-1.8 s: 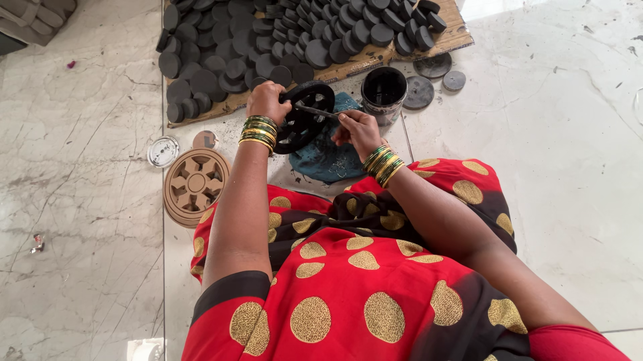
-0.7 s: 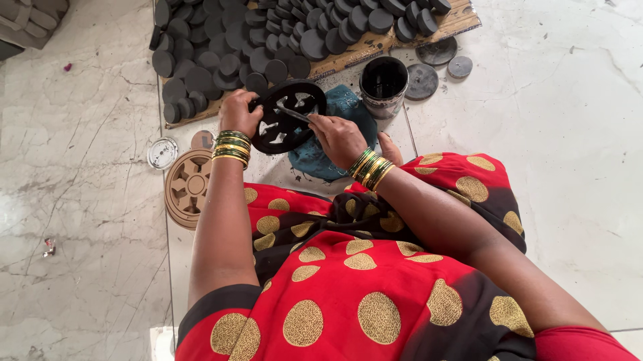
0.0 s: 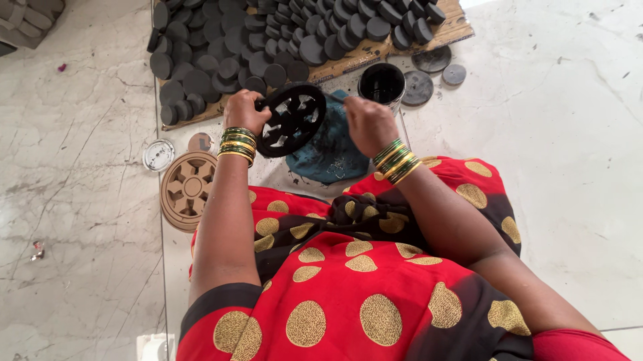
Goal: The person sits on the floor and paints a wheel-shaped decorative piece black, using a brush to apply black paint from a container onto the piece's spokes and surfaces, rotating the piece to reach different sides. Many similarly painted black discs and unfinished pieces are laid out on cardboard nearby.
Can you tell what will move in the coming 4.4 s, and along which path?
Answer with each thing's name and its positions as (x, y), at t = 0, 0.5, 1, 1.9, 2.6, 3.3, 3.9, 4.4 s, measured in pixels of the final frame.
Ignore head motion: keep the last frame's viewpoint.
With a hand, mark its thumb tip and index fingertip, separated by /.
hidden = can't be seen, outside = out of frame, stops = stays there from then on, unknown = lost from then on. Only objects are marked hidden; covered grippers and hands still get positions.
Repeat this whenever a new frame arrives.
black spoked wheel piece: (291, 119) (302, 118) (293, 123) (284, 126) (267, 120) (276, 120) stops
thin paintbrush: (340, 99) (350, 87) (322, 120) (328, 114) (321, 131) (316, 115) (326, 112) (328, 117)
left hand: (269, 109)/(262, 98) (288, 115)/(286, 100) (267, 113)/(259, 110) (261, 107)/(246, 117) (253, 100)/(240, 103) (255, 105)/(249, 96) (245, 111)/(243, 100) (244, 111)/(241, 101)
right hand: (345, 106)/(348, 105) (363, 91)/(363, 90) (333, 123)/(336, 123) (337, 112)/(341, 115) (333, 137)/(337, 136) (330, 124)/(331, 125) (341, 118)/(345, 120) (339, 124)/(344, 128)

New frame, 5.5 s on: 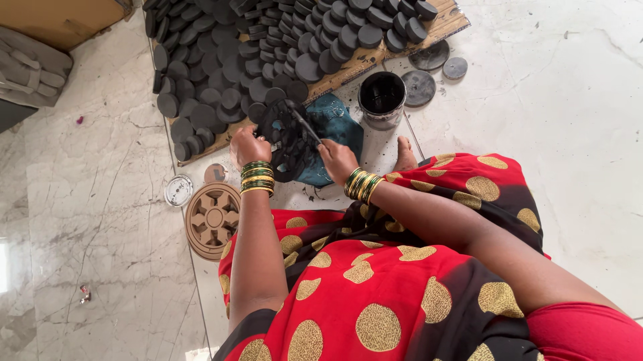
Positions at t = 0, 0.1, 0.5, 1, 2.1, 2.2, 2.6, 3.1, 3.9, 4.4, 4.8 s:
thin paintbrush: (307, 127) (307, 127) (294, 132) (292, 140) (307, 133) (317, 124) (314, 125) (315, 120) (321, 130) (313, 116) (321, 136)
right hand: (322, 146)/(321, 148) (324, 147)/(324, 147) (313, 153)/(312, 147) (315, 161)/(314, 149) (325, 155)/(329, 149) (329, 143)/(331, 137) (330, 147)/(333, 143) (330, 141)/(332, 133) (329, 139)/(326, 144) (326, 131)/(325, 135) (339, 158)/(343, 156)

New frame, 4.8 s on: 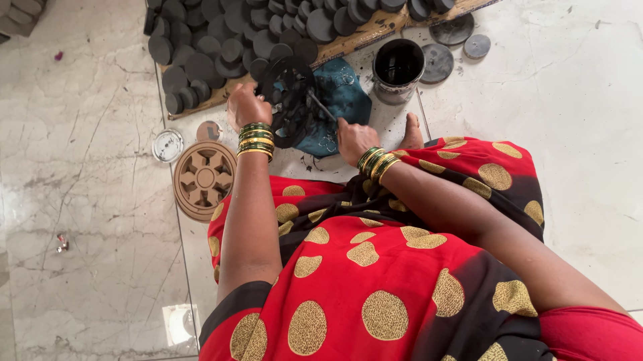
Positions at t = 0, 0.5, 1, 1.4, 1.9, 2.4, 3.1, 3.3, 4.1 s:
thin paintbrush: (323, 107) (328, 99) (332, 107) (335, 110) (329, 129) (318, 144) (329, 128) (325, 129) (313, 141)
right hand: (340, 133)/(344, 131) (350, 124)/(343, 101) (345, 122)/(348, 122) (347, 123)/(353, 125) (342, 137)/(349, 142) (334, 147)/(336, 145) (343, 129)/(347, 132) (339, 133)/(345, 138) (331, 138)/(330, 139)

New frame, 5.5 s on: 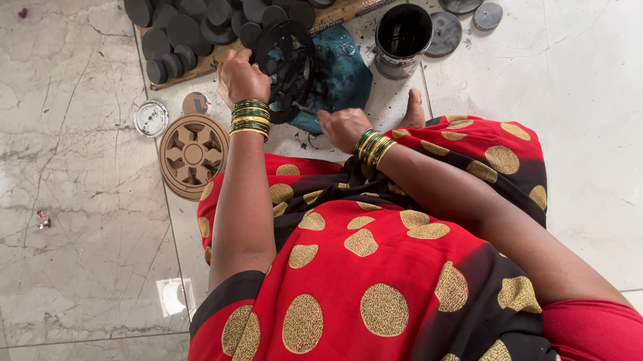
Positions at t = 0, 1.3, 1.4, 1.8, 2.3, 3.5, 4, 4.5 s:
thin paintbrush: (309, 111) (316, 98) (322, 88) (322, 87) (319, 89) (304, 100) stops
right hand: (324, 121)/(331, 124) (331, 111)/(340, 115) (333, 103)/(343, 107) (334, 104)/(343, 106) (331, 105)/(338, 104) (322, 116)/(324, 109) (323, 116)/(325, 106) (325, 113)/(327, 104)

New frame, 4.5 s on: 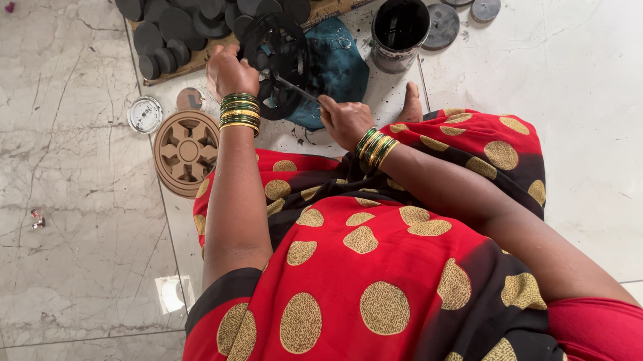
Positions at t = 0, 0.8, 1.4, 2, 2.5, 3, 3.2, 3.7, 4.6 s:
thin paintbrush: (300, 91) (314, 81) (326, 70) (320, 74) (302, 45) (304, 46) (319, 55) (307, 53) (303, 52)
right hand: (322, 109)/(323, 99) (328, 93)/(331, 90) (338, 86)/(341, 83) (336, 89)/(338, 86) (322, 74)/(324, 68) (324, 73)/(325, 68) (330, 64)/(329, 63) (321, 71)/(319, 67) (321, 80)/(319, 68)

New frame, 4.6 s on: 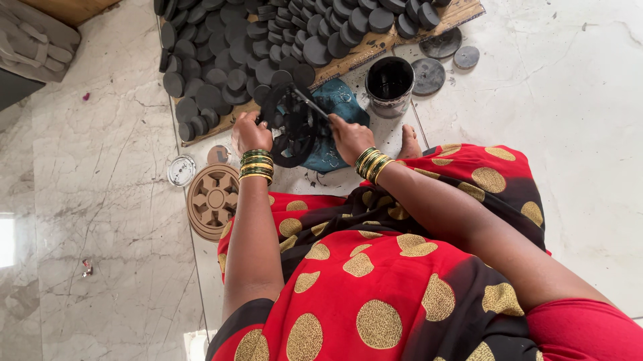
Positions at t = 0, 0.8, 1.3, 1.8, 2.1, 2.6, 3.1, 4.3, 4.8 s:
thin paintbrush: (312, 105) (297, 143) (309, 135) (312, 125) (309, 138) (314, 127) (313, 111) (316, 129) (322, 127)
right hand: (329, 127)/(328, 117) (326, 157)/(319, 141) (331, 151)/(327, 138) (334, 146)/(331, 134) (330, 151)/(326, 137) (335, 147)/(332, 135) (331, 132)/(332, 120) (342, 150)/(332, 137) (346, 145)/(340, 129)

